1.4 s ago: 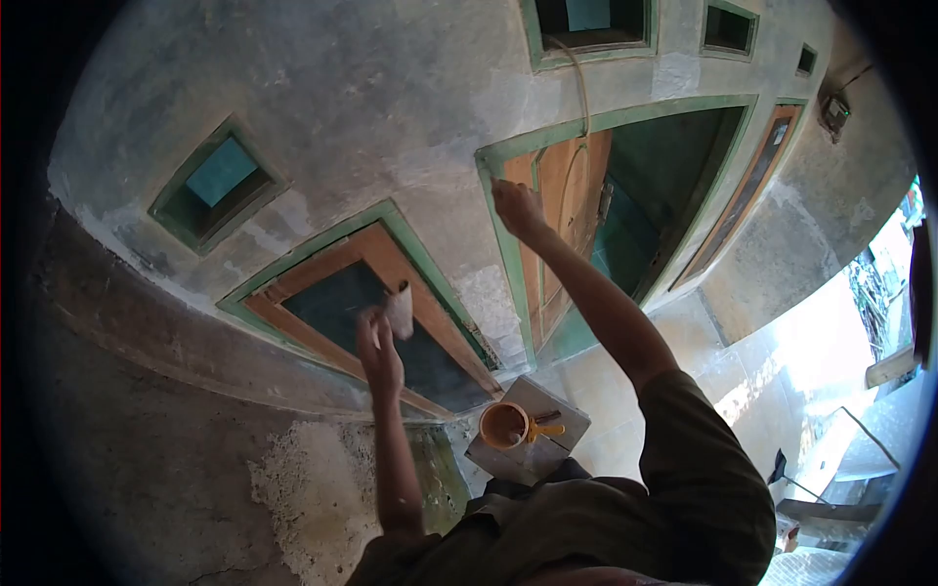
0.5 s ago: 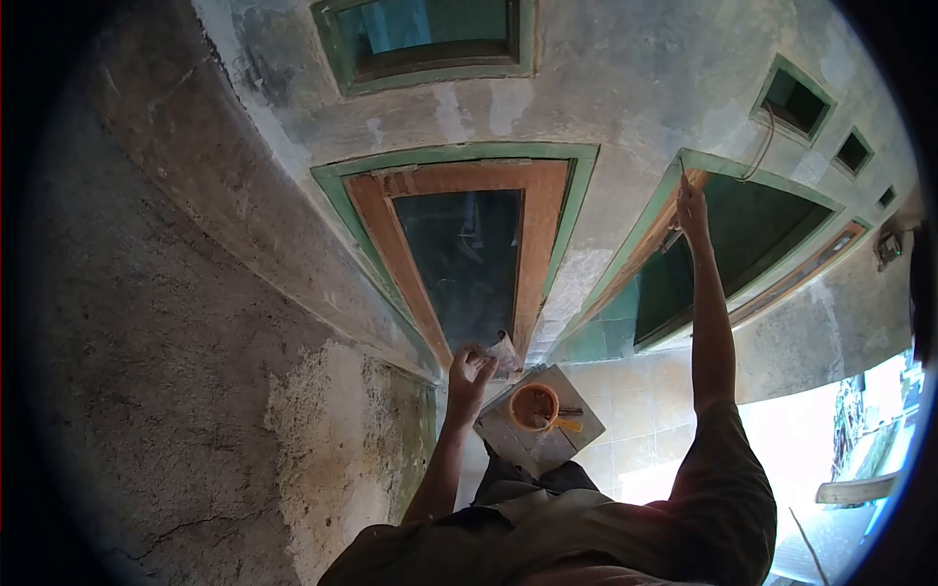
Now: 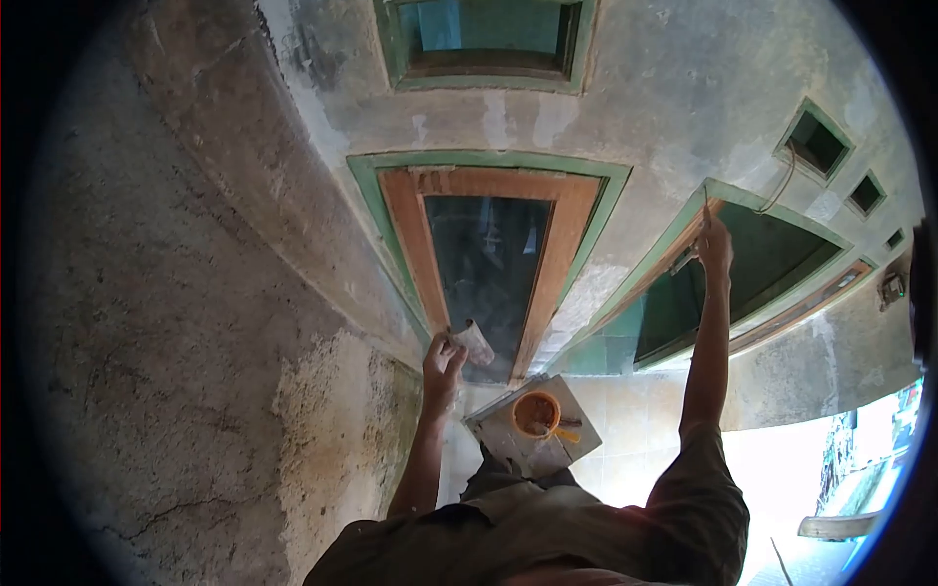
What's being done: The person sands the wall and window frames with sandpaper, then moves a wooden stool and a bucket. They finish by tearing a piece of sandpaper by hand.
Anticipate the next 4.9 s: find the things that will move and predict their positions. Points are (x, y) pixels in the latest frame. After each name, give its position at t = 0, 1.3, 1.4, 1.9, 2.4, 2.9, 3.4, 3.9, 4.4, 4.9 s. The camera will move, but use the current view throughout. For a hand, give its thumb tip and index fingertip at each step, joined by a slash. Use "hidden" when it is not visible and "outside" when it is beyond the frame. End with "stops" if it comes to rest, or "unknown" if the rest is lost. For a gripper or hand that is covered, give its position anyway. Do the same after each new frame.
folded piece of sandpaper: (472, 343) (558, 350) (551, 352) (548, 357) (554, 324) (581, 118) (569, 106) (574, 106) (566, 128) (565, 143)
left hand: (465, 347)/(461, 340) (549, 357)/(545, 333) (542, 367)/(541, 343) (535, 371)/(534, 351) (509, 277)/(503, 246) (476, 76)/(482, 49) (472, 75)/(481, 56) stops
right hand: (705, 213)/(701, 231) (552, 365)/(549, 334) (545, 374)/(544, 344) (546, 380)/(544, 350) (552, 346)/(552, 320) (577, 141)/(581, 111) (567, 124)/(571, 104) (573, 123)/(571, 100) (573, 145)/(564, 122) (573, 156)/(564, 133)

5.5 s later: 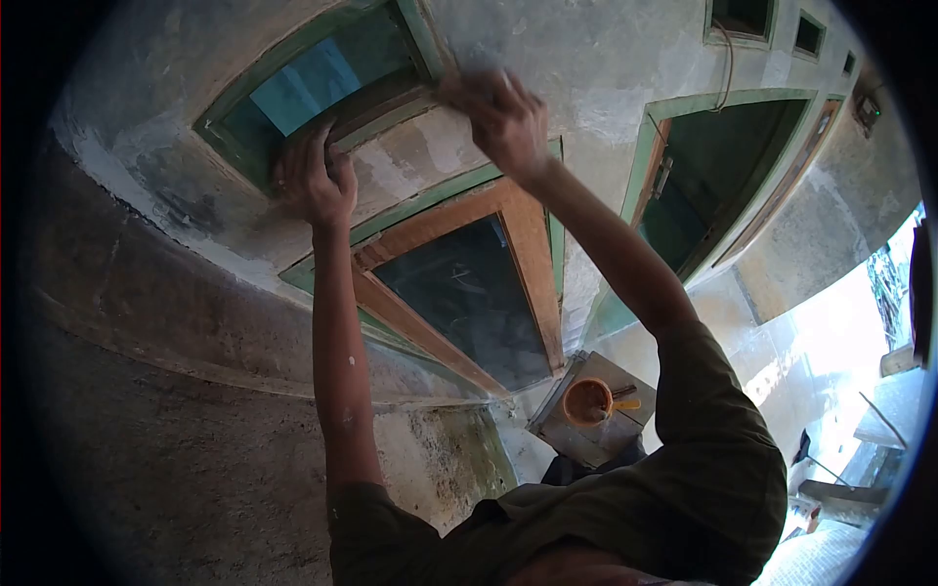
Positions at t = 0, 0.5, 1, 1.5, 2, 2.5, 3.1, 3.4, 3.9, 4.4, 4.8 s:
folded piece of sandpaper: (454, 91) (470, 148) (473, 154) (530, 233) (544, 296) (493, 293) (408, 149) (414, 129) (420, 134) (418, 130) (412, 101)
left hand: (333, 143)/(330, 118) (334, 141)/(333, 118) (333, 142)/(329, 117) (336, 142)/(327, 117) (548, 303)/(550, 274) (486, 286)/(504, 262) (413, 156)/(405, 138) (426, 138)/(407, 118) (435, 152)/(423, 127) (436, 140)/(421, 119) (423, 117)/(408, 94)
right hand: (473, 109)/(442, 88) (489, 162)/(460, 147) (487, 161)/(459, 149) (535, 237)/(517, 230) (548, 299)/(554, 284) (644, 133)/(657, 117) (634, 131)/(643, 118) (637, 131)/(647, 124) stops

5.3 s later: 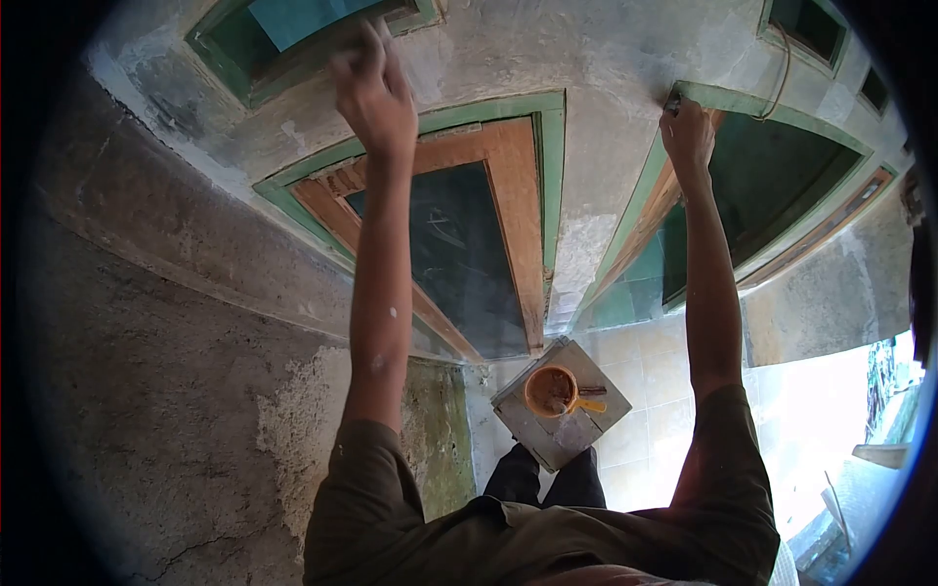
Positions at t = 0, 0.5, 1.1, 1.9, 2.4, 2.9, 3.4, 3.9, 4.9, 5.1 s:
folded piece of sandpaper: (378, 34) (391, 38) (395, 56) (402, 69) (397, 63) (384, 31) (388, 36) (393, 37) (481, 194) (490, 205)
left hand: (399, 53)/(383, 30) (404, 51)/(390, 27) (411, 62)/(396, 40) (408, 82)/(397, 60) (404, 73)/(392, 53) (395, 48)/(377, 25) (397, 46)/(382, 26) (402, 51)/(388, 29) (483, 179)/(476, 149) (482, 194)/(478, 168)
right hand: (665, 112)/(676, 112) (666, 114)/(676, 112) (666, 113)/(675, 112) (665, 112)/(674, 113) (667, 112)/(677, 111) (668, 112)/(677, 112) (668, 109)/(678, 111) (670, 111)/(681, 114) (672, 116)/(681, 112) (633, 136)/(664, 112)

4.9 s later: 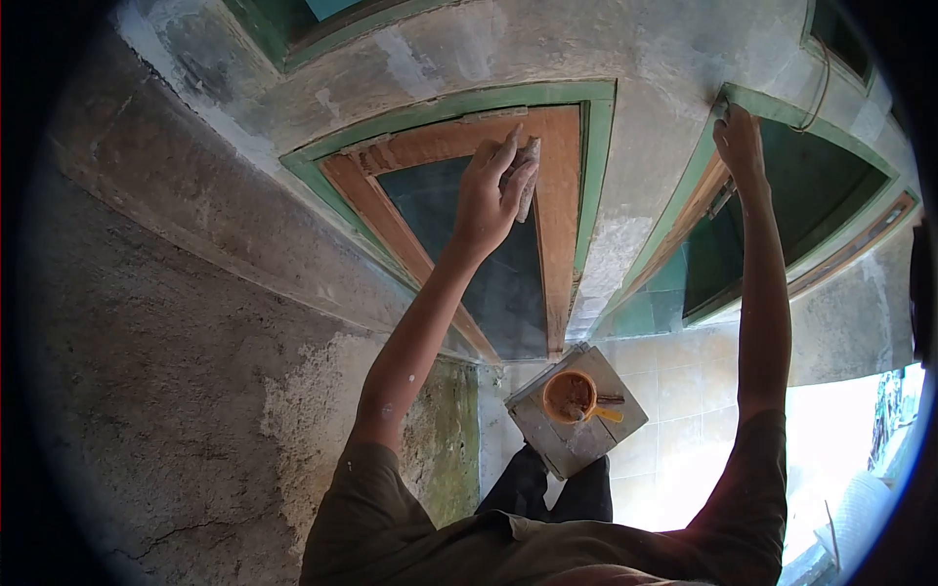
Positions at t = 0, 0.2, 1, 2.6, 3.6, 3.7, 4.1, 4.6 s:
folded piece of sandpaper: (526, 179) (538, 189) (622, 201) (640, 393) stops
left hand: (529, 163)/(523, 132) (530, 177)/(527, 150) (503, 88)/(462, 28) (532, 386)/(528, 391) (517, 406)/(510, 416) (540, 370)/(532, 381) (531, 391)/(527, 400) (527, 398)/(524, 400)
right hand: (715, 121)/(724, 117) (685, 132)/(716, 111) (621, 192)/(612, 202) (634, 393)/(641, 388) (633, 399)/(642, 393) stops

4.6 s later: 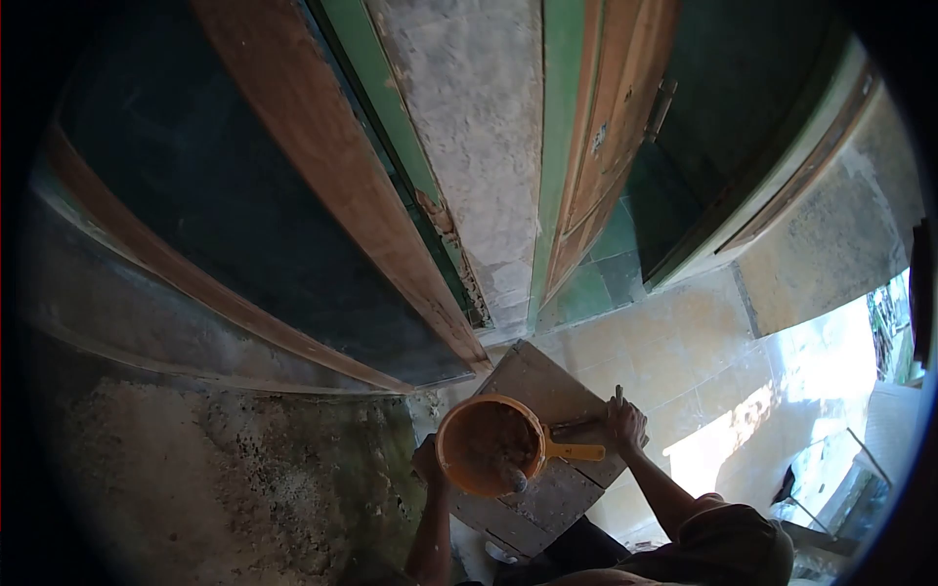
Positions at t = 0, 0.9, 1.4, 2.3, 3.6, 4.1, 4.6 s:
folded piece of sandpaper: (619, 397) (606, 383) (610, 388) (597, 380) (655, 471) (731, 437) (778, 396)
tall wooden stool: (531, 447) (531, 447) (529, 458) (519, 446) (505, 455) stops
left hand: (441, 442)/(437, 445) (456, 472)/(427, 457) (528, 555)/(522, 544) (490, 548)/(488, 537) (575, 564)/(569, 550) (725, 442)/(722, 430) (773, 400)/(770, 394)
right hand: (613, 403)/(618, 403) (602, 399)/(604, 383) (603, 404)/(606, 391) (596, 395)/(586, 386) (656, 474)/(648, 468) (742, 444)/(731, 434) (782, 401)/(777, 394)

